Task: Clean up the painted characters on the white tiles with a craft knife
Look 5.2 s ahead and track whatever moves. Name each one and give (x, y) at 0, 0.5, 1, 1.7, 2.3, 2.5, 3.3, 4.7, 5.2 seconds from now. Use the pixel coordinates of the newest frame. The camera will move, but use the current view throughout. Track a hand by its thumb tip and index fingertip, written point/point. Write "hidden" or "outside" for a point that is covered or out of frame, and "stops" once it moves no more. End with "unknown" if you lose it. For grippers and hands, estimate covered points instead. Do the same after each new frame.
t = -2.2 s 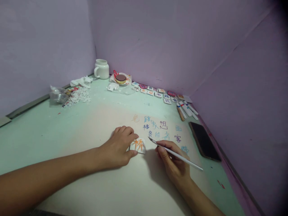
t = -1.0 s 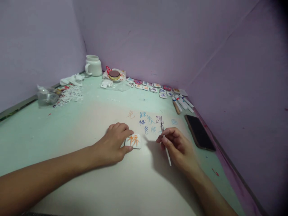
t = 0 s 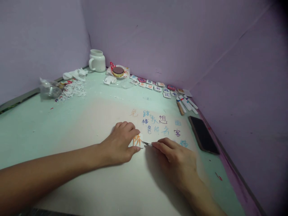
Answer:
silver craft knife: (152, 145) (151, 145) (151, 146) (151, 146) (152, 152) (154, 147) (154, 148) (153, 148) (152, 150)
right hand: (160, 146)/(152, 146) (160, 145)/(151, 146) (155, 145)/(149, 146) (154, 145)/(150, 146) (153, 149)/(150, 151) (154, 146)/(151, 147) (154, 149)/(150, 149) (154, 149)/(151, 150) (153, 151)/(151, 152)

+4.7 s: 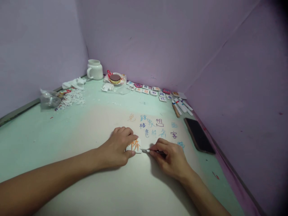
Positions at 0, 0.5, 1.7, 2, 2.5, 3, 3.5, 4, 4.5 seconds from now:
silver craft knife: (151, 152) (151, 154) (149, 152) (146, 151) stops
left hand: (132, 152)/(138, 142) (133, 152)/(139, 141) (133, 157)/(135, 139) (133, 158)/(134, 140) (134, 158)/(132, 142) (136, 158)/(130, 148) (138, 157)/(128, 148) (136, 157)/(130, 150) (136, 157)/(130, 147)
right hand: (152, 152)/(149, 154) (152, 154)/(149, 156) (151, 152)/(147, 152) (149, 152)/(145, 151) (149, 152)/(145, 154) (149, 153)/(146, 154) (149, 151)/(146, 152) (148, 150)/(144, 150) (148, 151)/(144, 153)

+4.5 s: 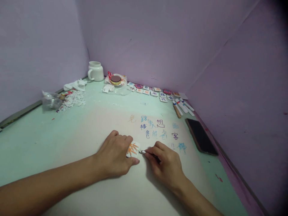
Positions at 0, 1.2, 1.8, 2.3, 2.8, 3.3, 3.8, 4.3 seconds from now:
silver craft knife: (146, 153) (154, 142) (154, 142) (158, 136) (160, 148) (150, 143) (145, 145) (146, 150)
white tile with painted characters: (133, 149) (133, 149) (132, 144) (129, 138) (129, 141) stops
left hand: (137, 158)/(131, 149) (127, 156)/(136, 141) (128, 151)/(129, 143) (121, 144)/(132, 132) (130, 146)/(133, 132) (122, 149)/(134, 134) (126, 148)/(133, 138) (126, 148)/(133, 138)
right hand: (149, 153)/(145, 154) (157, 143)/(154, 145) (157, 142)/(155, 144) (161, 140)/(157, 140) (157, 139)/(157, 139) (155, 145)/(149, 142) (150, 145)/(144, 145) (149, 147)/(145, 148)

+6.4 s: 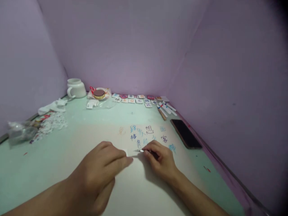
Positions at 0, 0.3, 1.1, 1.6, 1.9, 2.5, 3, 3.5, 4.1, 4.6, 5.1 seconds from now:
silver craft knife: (143, 151) (143, 148) (145, 145) (140, 146) (140, 145) (139, 141) stops
white tile with painted characters: (125, 152) (121, 159) (123, 160) (123, 160) (123, 160) (122, 160) (122, 156) (122, 152) stops
left hand: (111, 165)/(131, 158) (109, 159)/(129, 155) (117, 167)/(120, 154) (118, 167)/(121, 153) (118, 167)/(121, 152) (121, 167)/(120, 155) unknown
right hand: (146, 151)/(142, 151) (146, 148)/(142, 149) (148, 146)/(143, 144) (148, 149)/(138, 144) (146, 149)/(138, 142) (147, 149)/(140, 142) (147, 149)/(140, 144) (147, 149)/(140, 142) (144, 144)/(137, 137) (139, 148)/(140, 138) (138, 153)/(137, 141)

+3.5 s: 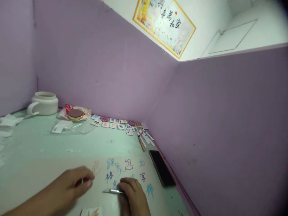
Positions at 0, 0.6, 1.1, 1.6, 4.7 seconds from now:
left hand: (97, 173)/(98, 177) (108, 156)/(109, 161) unknown
right hand: (125, 197)/(118, 188) (123, 188)/(116, 179) (115, 197)/(118, 179) (114, 205)/(114, 183) (148, 141)/(148, 144)

